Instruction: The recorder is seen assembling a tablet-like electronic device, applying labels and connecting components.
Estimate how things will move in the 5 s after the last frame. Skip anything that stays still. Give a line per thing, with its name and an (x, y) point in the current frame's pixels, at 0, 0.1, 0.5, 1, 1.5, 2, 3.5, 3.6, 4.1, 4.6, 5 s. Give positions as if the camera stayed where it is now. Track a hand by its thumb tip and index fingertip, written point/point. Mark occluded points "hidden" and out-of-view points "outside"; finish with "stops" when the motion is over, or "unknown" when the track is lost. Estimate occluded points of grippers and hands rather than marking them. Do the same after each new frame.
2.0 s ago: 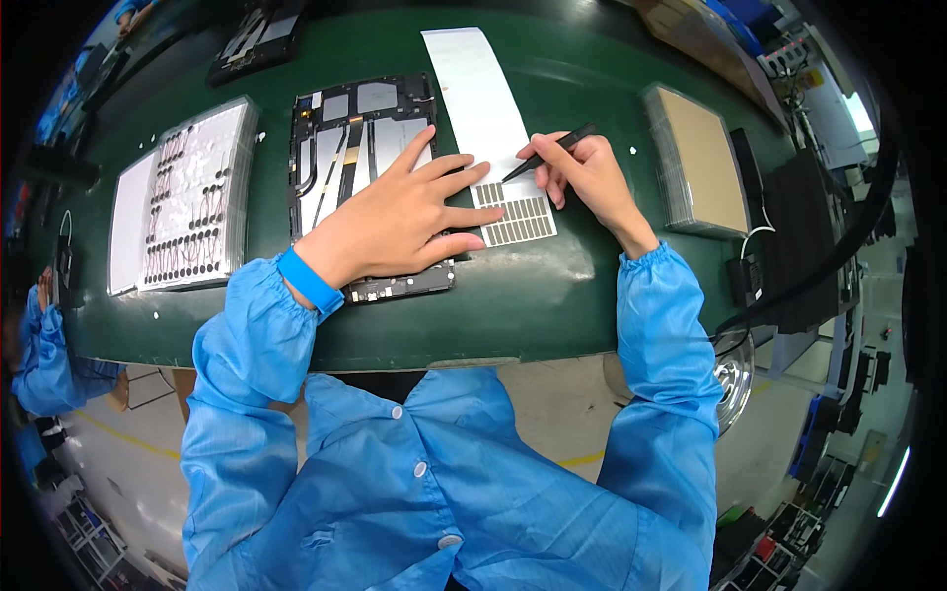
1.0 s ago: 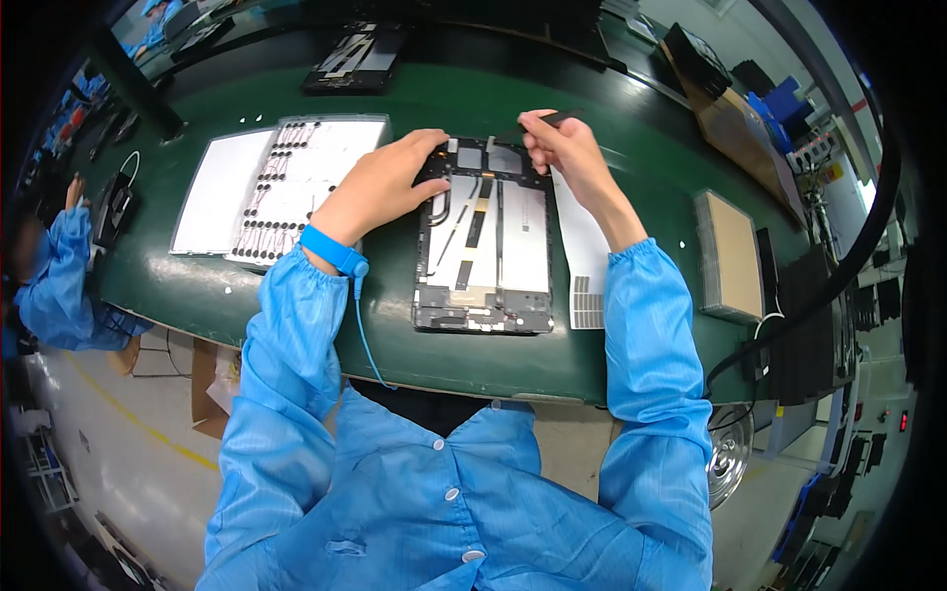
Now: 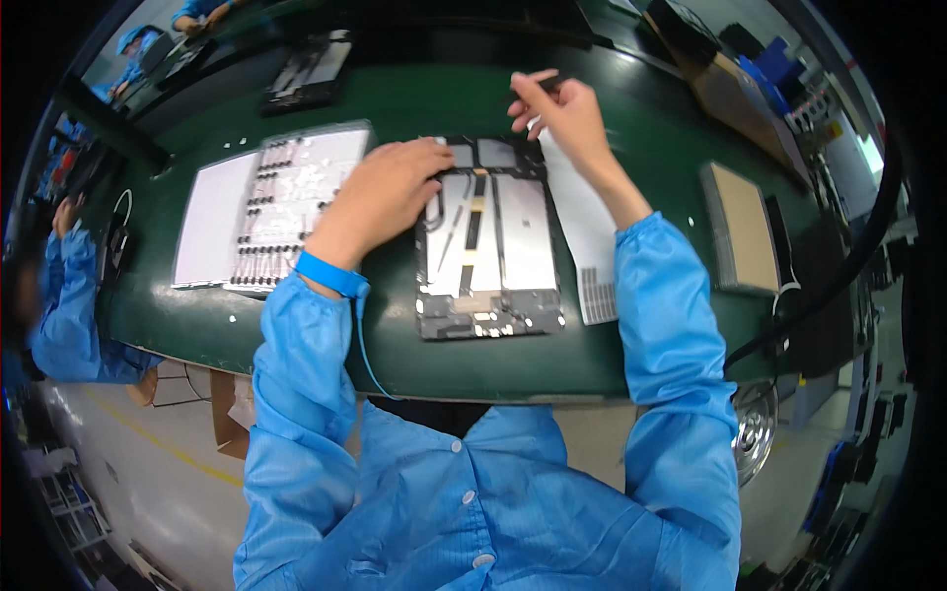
black tweezers: (545, 87) (563, 92) (620, 229) (621, 231) (543, 114) (532, 117) (572, 96) (451, 97) (264, 165) (315, 146) (320, 154)
left hand: (435, 184)/(450, 161) (419, 180)/(437, 156) (548, 271)/(569, 249) (550, 272)/(568, 251) (486, 178)/(492, 155) (485, 175)/(488, 149) outside outside (253, 327)/(273, 318) (275, 191)/(269, 177) (284, 206)/(279, 194)
right hand: (515, 80)/(513, 90) (547, 89)/(541, 99) (607, 226)/(608, 233) (609, 226)/(608, 234) (533, 101)/(531, 118) (519, 108)/(521, 123) (547, 92)/(534, 83) (416, 97)/(404, 87) (289, 176)/(274, 181) (293, 182)/(296, 156) (294, 191)/(302, 168)

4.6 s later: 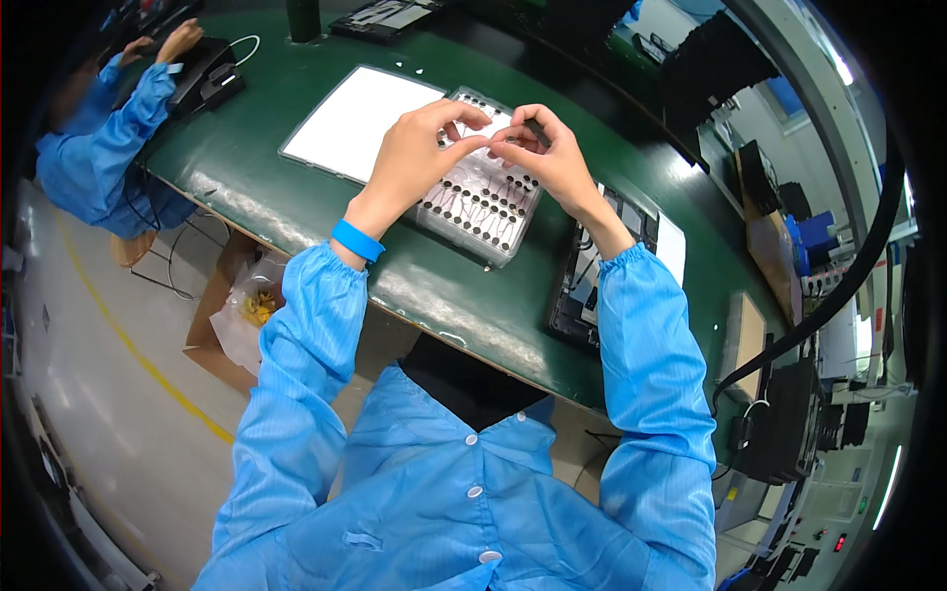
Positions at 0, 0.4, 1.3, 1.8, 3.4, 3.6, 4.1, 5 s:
black tweezers: (536, 131) (536, 141) (533, 146) (516, 153) (578, 123) (662, 174) (701, 235) (661, 230)
small round wired component: (490, 146) (483, 154) (482, 144) (482, 151) (530, 121) (622, 169) (666, 212) (642, 225)
left hand: (485, 139)/(483, 125) (481, 157)/(481, 144) (475, 139)/(472, 129) (471, 154)/(474, 146) (462, 150)/(460, 146) (483, 139)/(475, 135) (658, 216)/(657, 207) (643, 228)/(638, 222)
right hand: (498, 144)/(510, 126) (497, 151)/(510, 139) (492, 153)/(511, 143) (485, 160)/(504, 150) (535, 119)/(557, 119) (629, 173)/(646, 171) (677, 227)/(690, 224) (644, 226)/(656, 221)

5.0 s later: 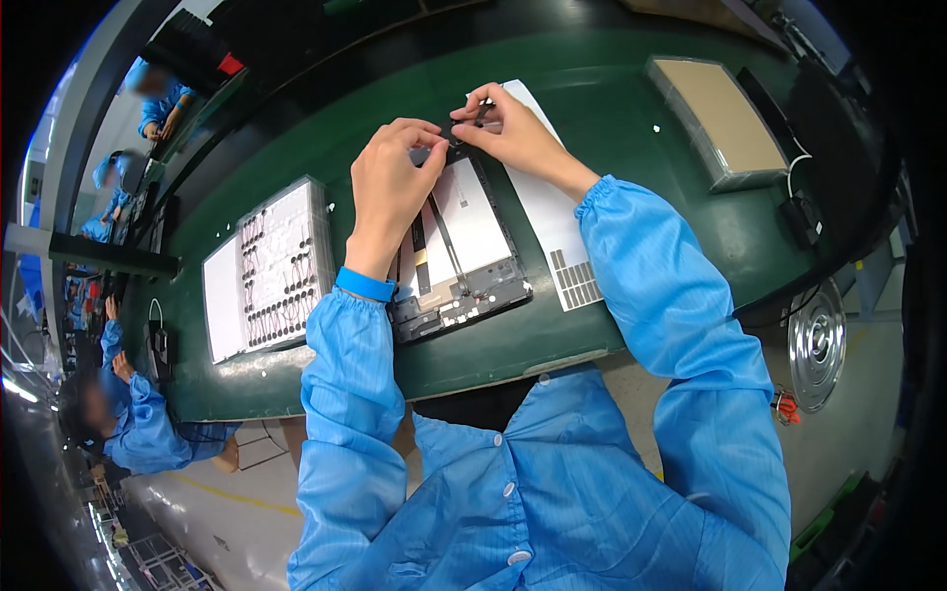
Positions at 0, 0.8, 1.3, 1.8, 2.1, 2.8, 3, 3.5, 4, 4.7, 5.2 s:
black tweezers: (482, 111) (478, 117) (473, 119) (514, 163) hidden hidden hidden hidden hidden (525, 83) hidden
black and silver tablet chassis: (451, 239) (451, 239) (451, 239) (430, 216) (388, 90) (238, 149) stops
left hand: (442, 143)/(436, 142) (450, 158)/(442, 157) (439, 155)/(425, 156) (412, 207)/(362, 175) (396, 185)/(380, 166) (443, 201)/(464, 191) (418, 204)/(438, 193) (436, 226)/(448, 212) (435, 229)/(445, 216) (479, 306)/(494, 302) (490, 294)/(503, 294)
right hand: (460, 130)/(469, 109) (456, 150)/(459, 119) (453, 154)/(455, 123) (483, 172)/(500, 153) (437, 45)/(456, 24) outside unknown

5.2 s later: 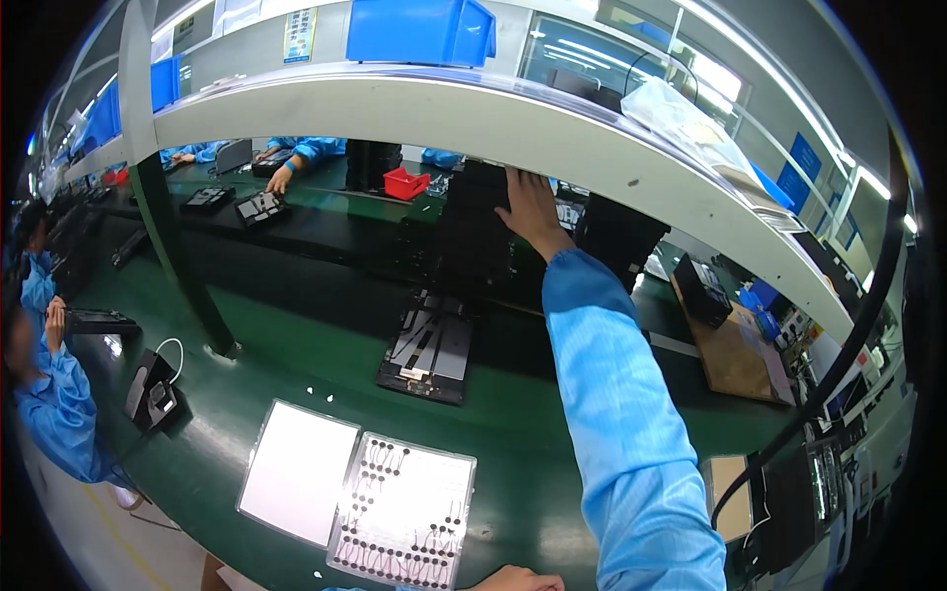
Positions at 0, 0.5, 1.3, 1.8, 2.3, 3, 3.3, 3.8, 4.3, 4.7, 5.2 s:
black tweezers: hidden hidden (742, 472) (695, 498) (640, 489) (657, 519) (652, 531) (652, 515) (629, 453) (575, 438) (575, 438)
stack of tablet chassis: (481, 185) (480, 187) (580, 501) outside (496, 517) (562, 549) stops
black and silver tablet chassis: hidden hidden hidden hidden (500, 511) (572, 546) stops
small grey adhesive label: hidden hidden hidden hidden hidden (620, 558) (620, 558) (629, 536) (600, 487) (535, 475) hidden
left hand: outside outside/(558, 590) (536, 537)/(566, 541) (449, 584)/(453, 588) (489, 545)/(469, 520) (616, 543)/(613, 538) (608, 548)/(607, 542) (612, 546)/(610, 538) (525, 500)/(535, 462) (524, 503)/(532, 469) (520, 502)/(539, 486)
right hand: (501, 211)/(509, 162) (513, 217)/(514, 169) (664, 508)/(705, 485) (655, 568)/(663, 525) (618, 510)/(626, 483) (644, 521)/(633, 522) (634, 538)/(630, 537) (652, 508)/(643, 513) (635, 453)/(619, 456) (567, 442)/(566, 449) (564, 448)/(560, 447)

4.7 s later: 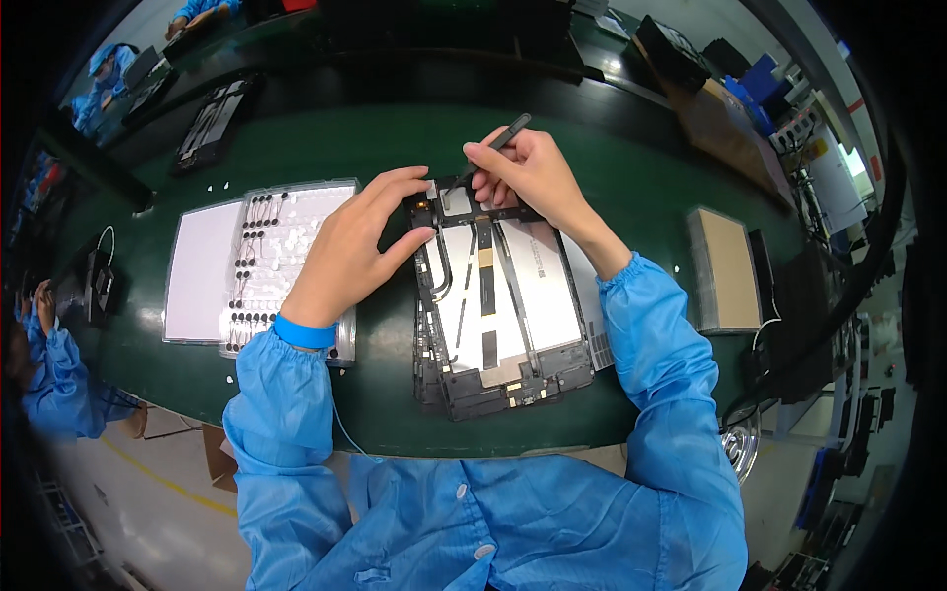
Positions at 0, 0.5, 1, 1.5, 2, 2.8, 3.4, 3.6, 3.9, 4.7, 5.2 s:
black tweezers: (490, 149) (489, 148) (635, 270) (619, 297) (655, 202) (541, 148) (587, 113) (396, 146) (300, 191) (307, 173) (304, 157)
small grey adhesive label: (594, 327) (594, 327) (594, 327) (594, 327) (614, 220) (513, 192) hidden hidden hidden hidden hidden
left hand: (426, 232)/(427, 183) (422, 231)/(443, 207) (565, 283)/(567, 271) (579, 304)/(572, 305) (585, 283)/(554, 284) (485, 206)/(500, 187) (481, 224)/(481, 202) (262, 205)/(269, 194) (241, 208)/(246, 200) (269, 224)/(265, 213) (279, 226)/(265, 219)
right hand: (471, 146)/(479, 163) (467, 154)/(471, 161) (626, 264)/(625, 265) (605, 304)/(606, 304) (646, 192)/(631, 196) (530, 139)/(532, 159) (558, 109)/(539, 102) (374, 167)/(357, 158) (312, 194)/(290, 200) (288, 214)/(291, 191) (280, 200)/(284, 177)

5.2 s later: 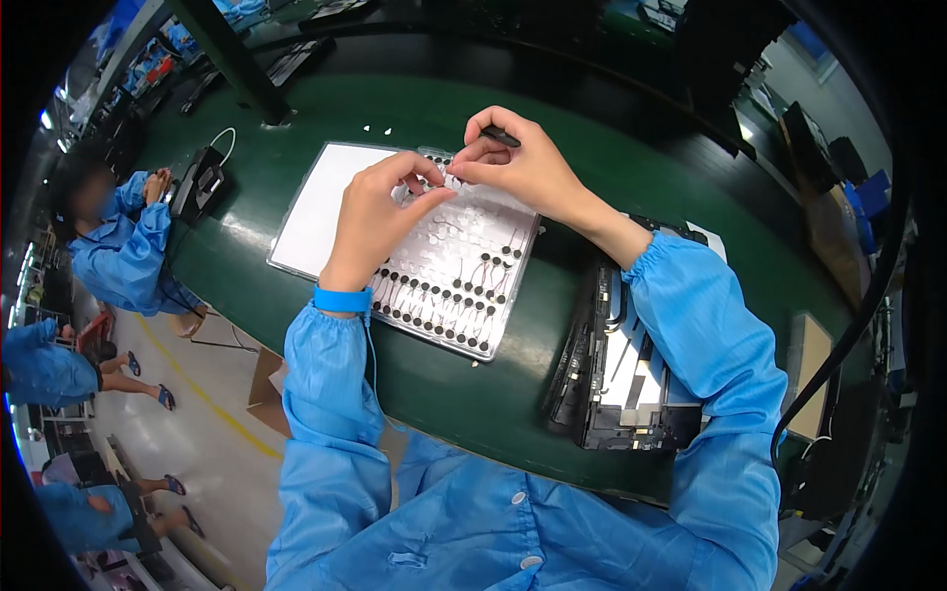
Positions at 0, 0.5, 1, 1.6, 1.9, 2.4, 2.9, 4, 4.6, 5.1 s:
black tweezers: (499, 136) (492, 134) (495, 134) (521, 111) (547, 120) (752, 221) (713, 243) (702, 242) (723, 353) hidden
stack of tablet chassis: (621, 349) (621, 349) (621, 349) (621, 349) (621, 349) (621, 349) (621, 349) (621, 349) (621, 349) (631, 329)
black and silver tablet chassis: (641, 346) (641, 346) (641, 346) (641, 346) (641, 346) (641, 346) (641, 346) (641, 346) (650, 326) (640, 124)
small round wired component: (450, 179) (460, 183) (455, 184) (467, 159) (496, 165) (714, 226) (684, 259) (674, 258) hidden hidden
left hand: (450, 194)/(436, 181) (453, 194)/(445, 181) (440, 206)/(439, 200) (464, 181)/(448, 168) (492, 180)/(483, 157) (706, 232)/(712, 217) (681, 267)/(673, 261) (672, 254)/(669, 242) (594, 289)/(573, 234) (592, 262)/(601, 240)
right hand: (462, 169)/(470, 147) (460, 168)/(467, 145) (464, 165)/(473, 144) (482, 138)/(496, 120) (508, 147)/(523, 125) (731, 226)/(728, 208) (691, 247)/(696, 224) (675, 263)/(685, 231) (690, 354)/(716, 326) (677, 119)/(690, 113)

